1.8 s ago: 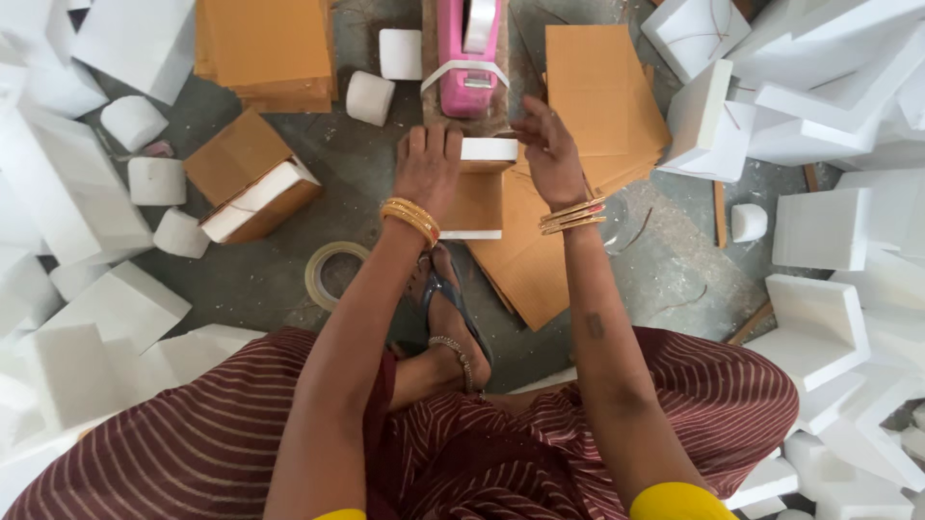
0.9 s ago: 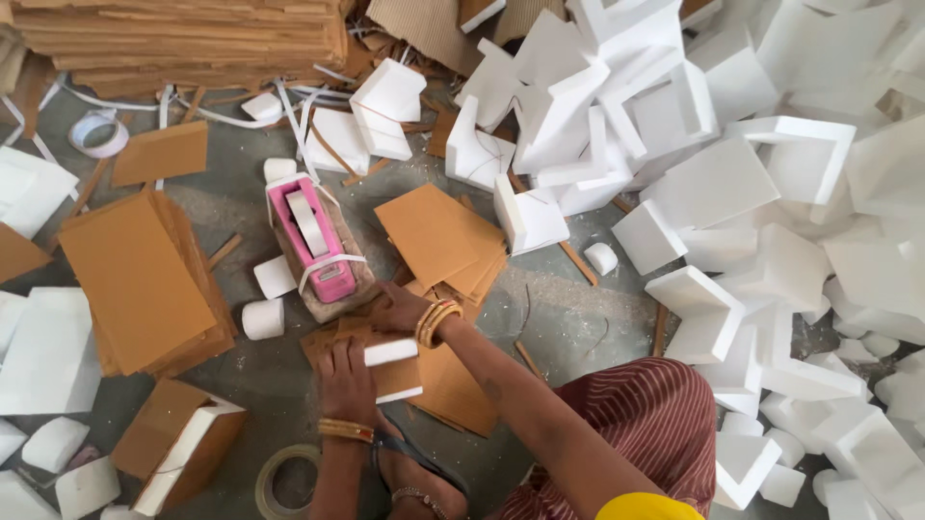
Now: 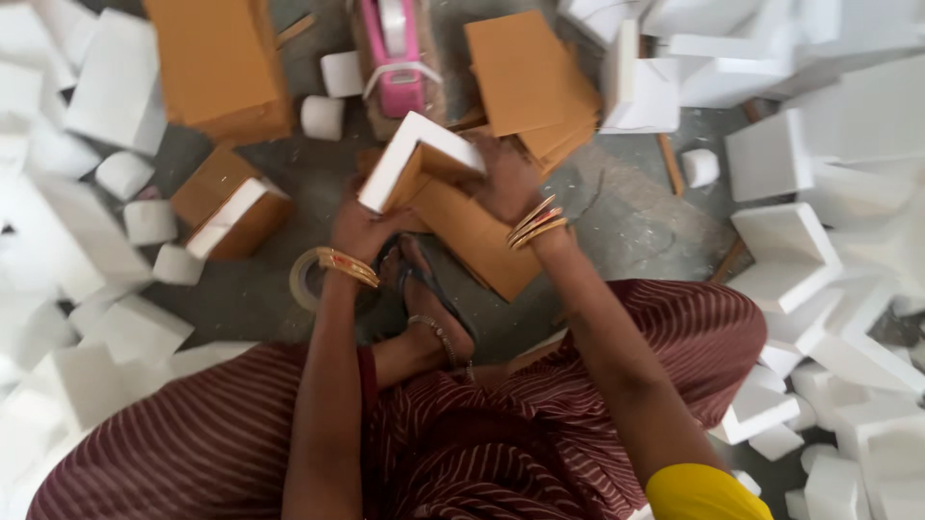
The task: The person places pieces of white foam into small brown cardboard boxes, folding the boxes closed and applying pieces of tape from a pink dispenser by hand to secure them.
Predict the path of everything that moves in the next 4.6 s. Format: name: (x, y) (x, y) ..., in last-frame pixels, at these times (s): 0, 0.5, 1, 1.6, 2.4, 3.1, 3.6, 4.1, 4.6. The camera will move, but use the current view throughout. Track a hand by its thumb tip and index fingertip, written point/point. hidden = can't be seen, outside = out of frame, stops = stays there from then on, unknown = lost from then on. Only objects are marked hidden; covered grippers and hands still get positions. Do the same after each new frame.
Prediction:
white foam corner with cardboard lining: (419, 156) (413, 166) (424, 164) (433, 159) (430, 170) (423, 176) (438, 187) (419, 160) (424, 162)
left hand: (412, 211)/(379, 179) (413, 177)/(391, 131) (415, 173)/(398, 138) (422, 163)/(401, 133) (414, 183)/(403, 149) (415, 187)/(406, 155) (418, 192)/(408, 159) (400, 172)/(389, 133) (403, 170)/(392, 132)
right hand: (458, 186)/(466, 141) (438, 179)/(425, 140) (413, 74)/(421, 87) (442, 180)/(443, 185) (448, 133)/(454, 97) (431, 149)/(441, 90) (444, 172)/(460, 111) (406, 173)/(464, 97) (428, 190)/(468, 127)

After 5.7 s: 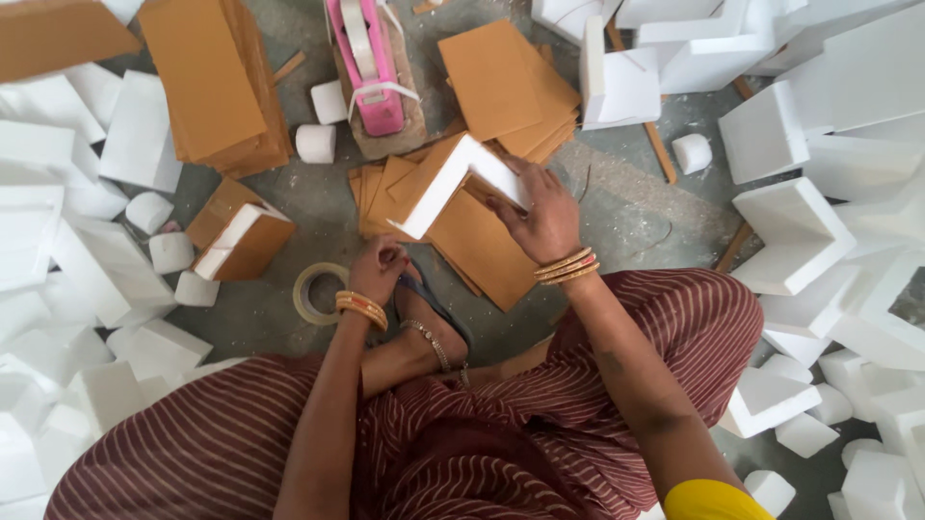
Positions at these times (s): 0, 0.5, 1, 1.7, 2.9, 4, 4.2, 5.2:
white foam corner with cardboard lining: (460, 181) (569, 258) outside hidden hidden hidden hidden hidden
white foam corner piece: (763, 133) (763, 133) (763, 133) (726, 141) (503, 212) (501, 208) (494, 217) (501, 229)
long brown cardboard sheet: (480, 243) (480, 243) (480, 243) (480, 243) (456, 220) (447, 174) (468, 175) (489, 184)
left hand: (402, 259)/(395, 242) (418, 260)/(413, 245) (426, 264)/(416, 244) (420, 272)/(411, 249) (432, 213)/(397, 191) (467, 200)/(446, 177) (460, 213)/(438, 182) (458, 234)/(442, 204)
right hand: (490, 203)/(509, 159) (584, 226)/(583, 180) outside (734, 159)/(771, 141) (519, 244)/(530, 221) (489, 222)/(493, 197) (502, 202)/(520, 158) (516, 221)/(535, 180)

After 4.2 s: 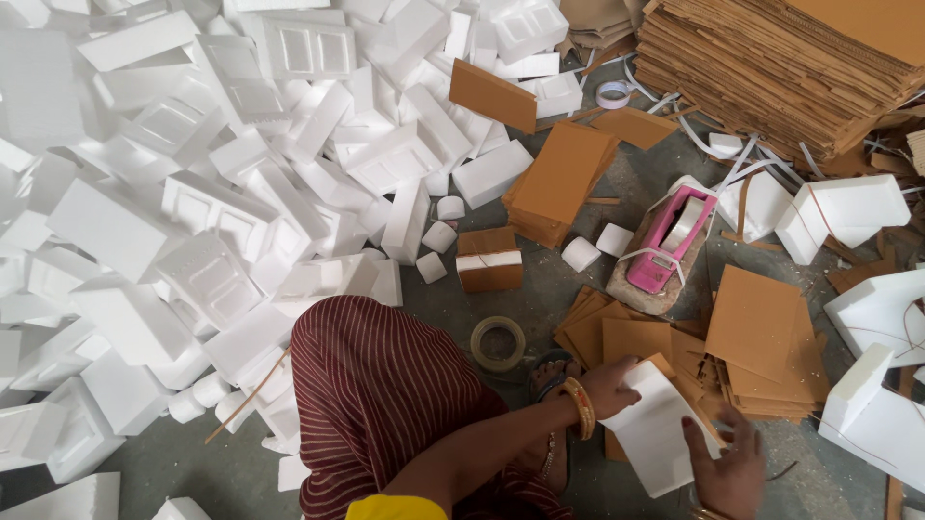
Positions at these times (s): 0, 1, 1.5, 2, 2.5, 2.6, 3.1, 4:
white foam corner piece: (659, 428) (650, 444) (652, 442) (631, 361) (638, 359) (638, 365) (650, 368) (642, 366)
long brown cardboard sheet: (668, 378) (672, 402) (684, 411) (634, 339) (635, 338) (632, 347) (644, 350) (655, 331)
left hand: (639, 397)/(638, 361) (621, 410)/(628, 378) (623, 412)/(630, 380) (575, 360)/(572, 344) (580, 361)/(576, 346) (580, 370)/(573, 350) (597, 374)/(595, 347) (620, 349)/(630, 325)
right hand: (682, 424)/(726, 408) (669, 451)/(709, 438) (675, 446)/(709, 418) (628, 417)/(669, 390) (634, 421)/(681, 398) (636, 427)/(680, 399) (639, 430)/(682, 400) (681, 389)/(732, 380)

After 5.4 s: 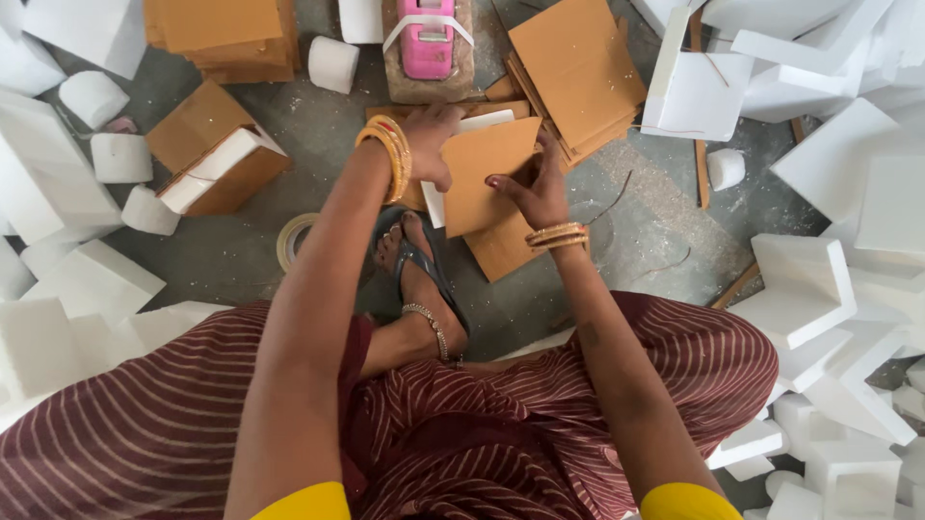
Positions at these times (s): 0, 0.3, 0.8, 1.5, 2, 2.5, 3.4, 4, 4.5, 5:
white foam corner piece: (460, 144) (471, 147) (474, 141) (470, 132) (434, 117) (440, 121) (455, 121) (449, 127) (445, 130) (457, 165)
long brown cardboard sheet: (470, 113) (472, 115) (475, 115) hidden hidden hidden hidden hidden hidden (453, 143)
brown cardboard sheet: (488, 173) (472, 185) (472, 176) (469, 173) (432, 149) (424, 159) (430, 160) (429, 160) (424, 160) (439, 186)
left hand: (444, 188)/(455, 116) (457, 174)/(458, 116) (443, 153)/(450, 122) (435, 143)/(438, 114) (398, 113)/(398, 92) (413, 123)/(412, 103) (422, 124)/(425, 101) (422, 129)/(423, 112) (422, 133)/(423, 117) (425, 160)/(425, 142)
right hand: (490, 181)/(530, 130) (471, 165)/(524, 93) (467, 163)/(509, 75) (474, 147)/(491, 106) (442, 128)/(456, 92) (468, 43)/(466, 50) (454, 142)/(486, 143) (462, 87)/(473, 42) (444, 96)/(462, 30) (451, 132)/(466, 98)

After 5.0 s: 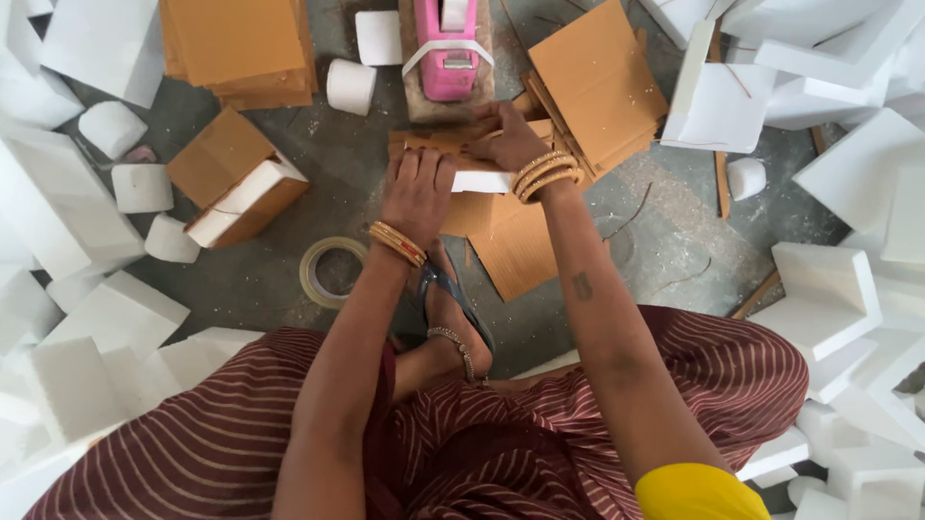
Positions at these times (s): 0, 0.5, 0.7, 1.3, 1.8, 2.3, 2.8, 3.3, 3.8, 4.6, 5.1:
white foam corner piece: (474, 183) (465, 177) (439, 148) (459, 150) (460, 165) (459, 154) (462, 154) (463, 157) (469, 151) (467, 165) (469, 169)
brown cardboard sheet: (465, 214) (463, 209) (447, 184) (455, 169) (466, 190) (460, 183) (460, 181) (462, 183) (462, 188) stops
left hand: (444, 182)/(445, 164) (437, 178)/(433, 151) (415, 167)/(384, 142) (426, 212)/(402, 204) (445, 164)/(441, 94) (437, 145)/(427, 108) (438, 149)/(428, 114) (440, 145)/(434, 123) (442, 141)/(441, 116) (441, 151)/(443, 133) (445, 159)/(447, 134)
right hand: (466, 149)/(480, 113) (489, 126)/(485, 137) (485, 182)/(487, 168) (501, 152)/(493, 102) (477, 156)/(460, 112) (461, 146)/(461, 77) (483, 131)/(478, 87) (462, 46)/(468, 61) (468, 160)/(469, 160) (489, 114)/(495, 66) (465, 95)/(483, 50)

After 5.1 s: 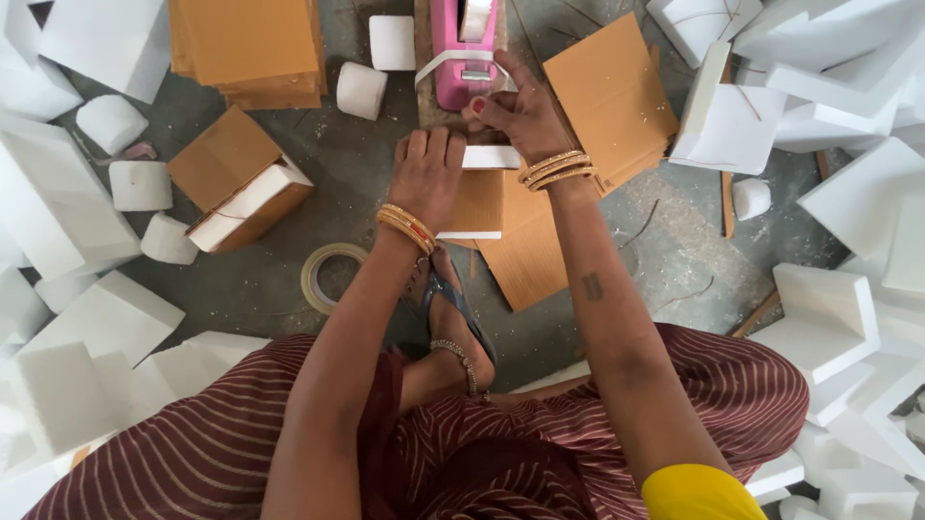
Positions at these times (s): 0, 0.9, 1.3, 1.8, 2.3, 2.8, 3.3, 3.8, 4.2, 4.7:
white foam corner piece: (477, 181) (475, 208) (446, 168) (458, 157) (471, 164) (472, 135) (471, 144) (460, 152) (460, 148) (467, 184)
brown cardboard sheet: (474, 202) (469, 228) (450, 196) (462, 179) (477, 178) (480, 153) (477, 161) hidden hidden hidden
left hand: (453, 169)/(457, 143) (453, 202)/(458, 173) (417, 179)/(386, 152) (448, 181)/(433, 114) (451, 174)/(439, 132) (451, 147)/(434, 105) (451, 160)/(441, 115) (443, 169)/(430, 126) (448, 167)/(433, 127) (453, 192)/(447, 156)
right hand: (478, 103)/(498, 56) (476, 150)/(481, 134) (478, 194)/(487, 159) (486, 180)/(479, 121) (475, 50)/(486, 76) (474, 173)/(476, 174) (483, 169)/(508, 160) (472, 104)/(487, 53) (462, 106)/(484, 46) (466, 148)/(500, 82)

